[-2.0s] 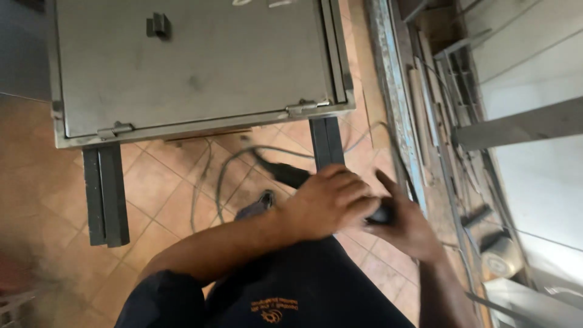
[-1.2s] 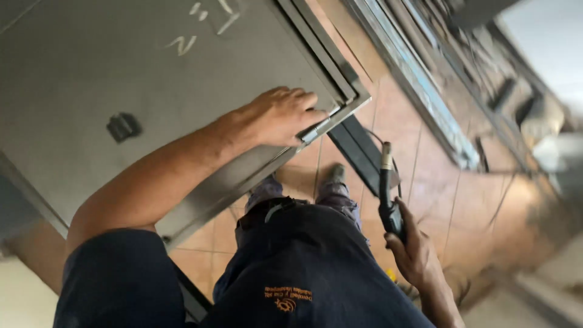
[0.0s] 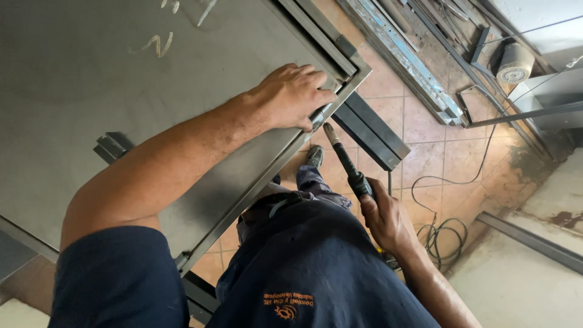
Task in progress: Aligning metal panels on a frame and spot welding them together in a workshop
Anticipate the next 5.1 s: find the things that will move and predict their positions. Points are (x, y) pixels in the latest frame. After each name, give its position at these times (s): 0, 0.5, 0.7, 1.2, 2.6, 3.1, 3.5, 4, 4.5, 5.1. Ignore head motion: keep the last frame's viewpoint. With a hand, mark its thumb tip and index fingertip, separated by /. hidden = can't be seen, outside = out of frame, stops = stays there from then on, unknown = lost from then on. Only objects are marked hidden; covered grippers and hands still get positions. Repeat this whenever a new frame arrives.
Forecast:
left hand: (308, 125)/(321, 101) (308, 126)/(324, 100) (307, 127)/(324, 95) (307, 132)/(333, 97) (312, 124)/(349, 81) (315, 94)/(310, 81) (360, 160)/(360, 151) (362, 105)/(359, 94) (374, 143)/(370, 122) (373, 182)/(376, 170)
right hand: (365, 196)/(357, 182) (364, 191)/(357, 181) (365, 189)/(359, 186) (367, 188)/(363, 194) (370, 185)/(367, 197) (370, 185)/(364, 195) (364, 189)/(356, 188) (366, 193)/(360, 185) (360, 190)/(357, 181) (353, 200)/(351, 186)

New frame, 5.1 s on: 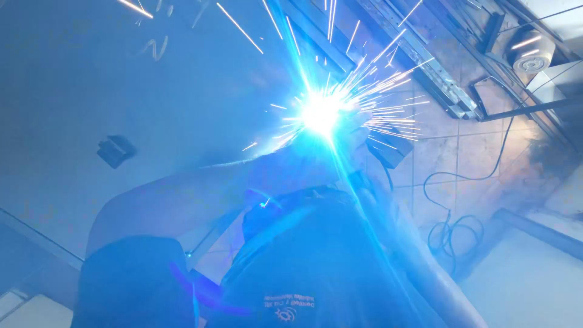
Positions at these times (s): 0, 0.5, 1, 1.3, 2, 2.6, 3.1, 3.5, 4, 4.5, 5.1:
black MIG welding torch: (358, 175) (361, 176) (373, 180) (368, 184) (281, 247) (256, 251) (250, 251) (245, 254) (244, 257) (249, 255) (244, 250)
small metal hinge pin: hidden hidden hidden hidden outside (147, 310) outside (145, 323) (165, 292) (182, 266) outside
left hand: (373, 180)/(377, 167) (372, 148)/(370, 133) (349, 107)/(346, 84) (310, 130)/(304, 115) outside (143, 301)/(139, 300) outside (141, 319)/(134, 316) (158, 288)/(156, 292) (182, 269)/(180, 266) outside/(114, 326)
right hand: (355, 199)/(353, 184) (367, 193)/(359, 179) (380, 197)/(373, 188) (380, 199)/(370, 181) (297, 258)/(287, 237) (267, 264)/(262, 240) (259, 266)/(259, 238) (253, 273)/(257, 241) (258, 271)/(254, 245) (263, 269)/(259, 243) (255, 263)/(255, 236)

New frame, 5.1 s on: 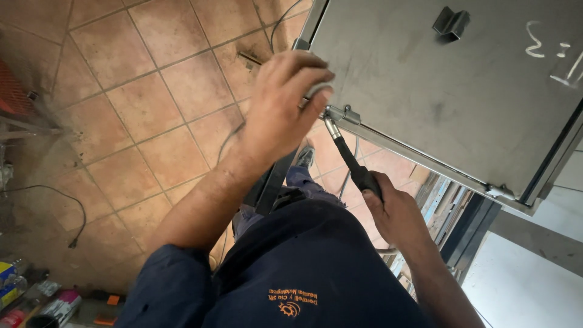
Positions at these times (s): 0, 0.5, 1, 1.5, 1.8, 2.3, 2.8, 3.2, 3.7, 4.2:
black MIG welding torch: (358, 173) (364, 173) (373, 172) (348, 201) (352, 202) (395, 225) (461, 261) (483, 253) (478, 252) (496, 259)
small metal hinge pin: (306, 98) hidden hidden hidden hidden (379, 164) (484, 220) (486, 203) (489, 188) (483, 181)
left hand: (332, 90)/(331, 77) (381, 146)/(370, 131) (382, 149)/(376, 134) (299, 108)/(306, 99) (317, 119)/(323, 109) (404, 161)/(409, 160) (501, 222)/(494, 215) (524, 225)/(522, 220) (487, 183)/(486, 183) (486, 179)/(484, 177)
right hand: (367, 191)/(370, 177) (365, 190)/(380, 187) (373, 187)/(384, 179) (357, 219)/(353, 202) (360, 222)/(355, 203) (395, 245)/(397, 227) (465, 278)/(456, 261) (489, 267)/(471, 259) (487, 267)/(465, 255) (506, 275)/(479, 264)

